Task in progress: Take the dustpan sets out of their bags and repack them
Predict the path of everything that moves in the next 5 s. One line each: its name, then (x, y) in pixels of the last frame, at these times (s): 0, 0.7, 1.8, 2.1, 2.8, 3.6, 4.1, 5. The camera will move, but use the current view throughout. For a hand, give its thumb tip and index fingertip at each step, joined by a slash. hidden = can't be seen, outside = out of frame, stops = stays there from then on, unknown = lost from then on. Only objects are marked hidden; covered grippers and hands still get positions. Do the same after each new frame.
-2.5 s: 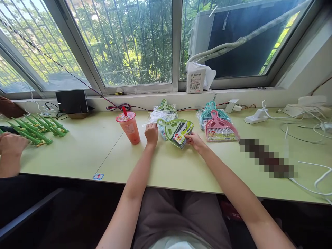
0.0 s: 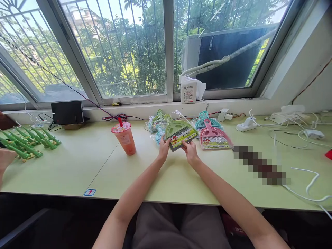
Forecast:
green dustpan and brush set: (180, 133) (178, 131) (178, 132) (177, 131) (183, 130) (177, 131) (171, 132) (175, 134)
clear plastic bag: (177, 127) (178, 129) (178, 130) (177, 130) (183, 130) (177, 132) (171, 133) (175, 136)
left hand: (172, 137)/(168, 133) (177, 141)/(174, 136) (175, 142)/(174, 137) (175, 141)/(174, 137) (183, 147)/(185, 142) (177, 141)/(175, 139) (166, 139)/(165, 136) (172, 145)/(170, 141)

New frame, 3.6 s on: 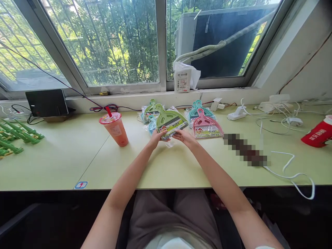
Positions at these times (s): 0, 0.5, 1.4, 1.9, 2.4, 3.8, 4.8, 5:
green dustpan and brush set: (170, 121) (163, 122) (167, 125) (168, 124) (174, 120) (216, 128) (209, 126) (209, 125)
clear plastic bag: (170, 122) (163, 124) (167, 126) (168, 125) (174, 121) (216, 129) (209, 126) (209, 126)
left hand: (169, 132)/(168, 130) (158, 130)/(157, 127) (164, 136)/(163, 132) (165, 135)/(163, 127) unknown
right hand: (174, 130)/(175, 130) (178, 127)/(175, 127) (178, 126)/(178, 128) (178, 127)/(179, 122) (182, 127)/(185, 124) (227, 132)/(226, 130) (221, 129)/(221, 127) (222, 130)/(223, 129)

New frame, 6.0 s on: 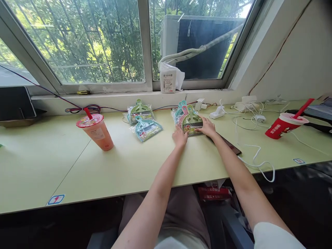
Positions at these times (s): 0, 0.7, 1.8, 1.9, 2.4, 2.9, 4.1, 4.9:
right hand: (196, 129)/(199, 116) (206, 128)/(204, 119) (207, 128)/(205, 120) (208, 128)/(205, 120) (208, 129)/(205, 121) (207, 128)/(205, 120) (206, 126)/(204, 120) (204, 123)/(200, 115)

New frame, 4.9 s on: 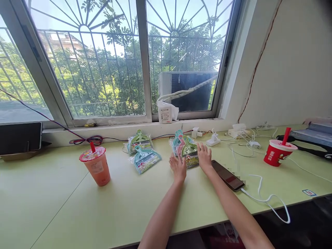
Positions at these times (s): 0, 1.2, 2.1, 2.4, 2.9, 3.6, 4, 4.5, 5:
light blue dustpan: (145, 159) (149, 159) (150, 161) (151, 161) (147, 159) (145, 153) (151, 153) (152, 156) (149, 159)
light blue hand brush: (146, 159) (149, 159) (150, 162) (151, 162) (147, 159) (145, 153) (151, 153) (152, 157) (150, 159)
clear plastic bag: (145, 160) (149, 160) (150, 162) (151, 162) (147, 161) (145, 155) (150, 155) (151, 158) (144, 160)
yellow printed label card: (148, 164) (145, 171) (146, 173) (146, 172) (147, 167) (148, 159) (154, 159) stops
left hand: (183, 159)/(174, 153) (141, 167)/(141, 159) (144, 165)/(143, 160) (144, 165)/(143, 160) (140, 162)/(139, 159) (135, 158)/(136, 155) (140, 159)/(144, 157) (137, 157)/(140, 160) (126, 157)/(128, 156)
right hand: (202, 152)/(197, 144) (151, 171)/(143, 168) (146, 178)/(146, 172) (147, 178)/(145, 175) (145, 176)/(145, 178) (156, 162)/(154, 162) (157, 160)/(158, 160) (157, 162)/(159, 160) (157, 163)/(158, 160)

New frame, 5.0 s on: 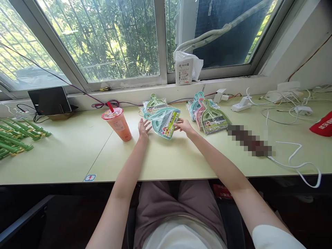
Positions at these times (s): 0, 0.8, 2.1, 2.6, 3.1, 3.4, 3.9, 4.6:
light blue dustpan: (164, 121) (175, 113) (166, 117) (166, 118) (165, 118) (164, 120) (163, 123) (163, 123)
light blue hand brush: (165, 121) (176, 113) (168, 117) (167, 118) (166, 118) (165, 120) (163, 123) (164, 123)
clear plastic bag: (159, 122) (156, 129) (142, 113) (138, 118) (140, 121) stops
yellow printed label card: (171, 123) (182, 113) (174, 119) (173, 120) (172, 121) (171, 122) (170, 126) (171, 126)
left hand: (141, 119)/(143, 118) (143, 121)/(144, 123) (148, 121)/(134, 117) (143, 129)/(137, 120) (153, 119)/(146, 114) (155, 120)/(150, 115) (155, 124)/(154, 121) (155, 123)/(154, 121)
right hand: (172, 125)/(173, 123) (182, 115)/(183, 115) (175, 120)/(176, 119) (174, 121)/(175, 120) (173, 122)/(174, 121) (173, 124)/(173, 122) (171, 127)/(172, 126) (172, 128)/(173, 127)

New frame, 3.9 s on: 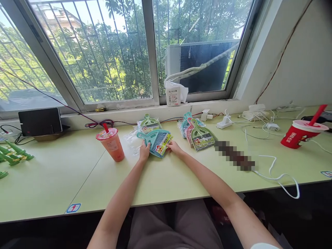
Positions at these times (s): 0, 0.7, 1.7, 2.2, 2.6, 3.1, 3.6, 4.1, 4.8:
light blue dustpan: (157, 142) (157, 141) (158, 142) (156, 141) (146, 139) (161, 143) (158, 141) (152, 152) (152, 155)
light blue hand brush: (157, 142) (158, 141) (161, 142) (162, 145) (168, 139) (164, 143) (162, 141) (172, 148) (175, 152)
yellow printed label card: (163, 144) (164, 144) hidden hidden (173, 150) hidden hidden hidden hidden
left hand: (149, 143)/(148, 140) (149, 142)/(148, 140) (158, 146)/(156, 141) (150, 141)/(150, 136) (131, 137)/(133, 135) (163, 145)/(160, 135) (157, 142)/(157, 135) (148, 142)/(148, 146) (142, 141)/(144, 144)
right hand: (164, 145)/(166, 144) (165, 146)/(166, 145) (161, 144)/(161, 140) (160, 144)/(163, 143) (168, 134)/(169, 136) (165, 141)/(162, 141) (163, 140)/(162, 139) (167, 138)/(171, 141) (176, 138)/(178, 141)

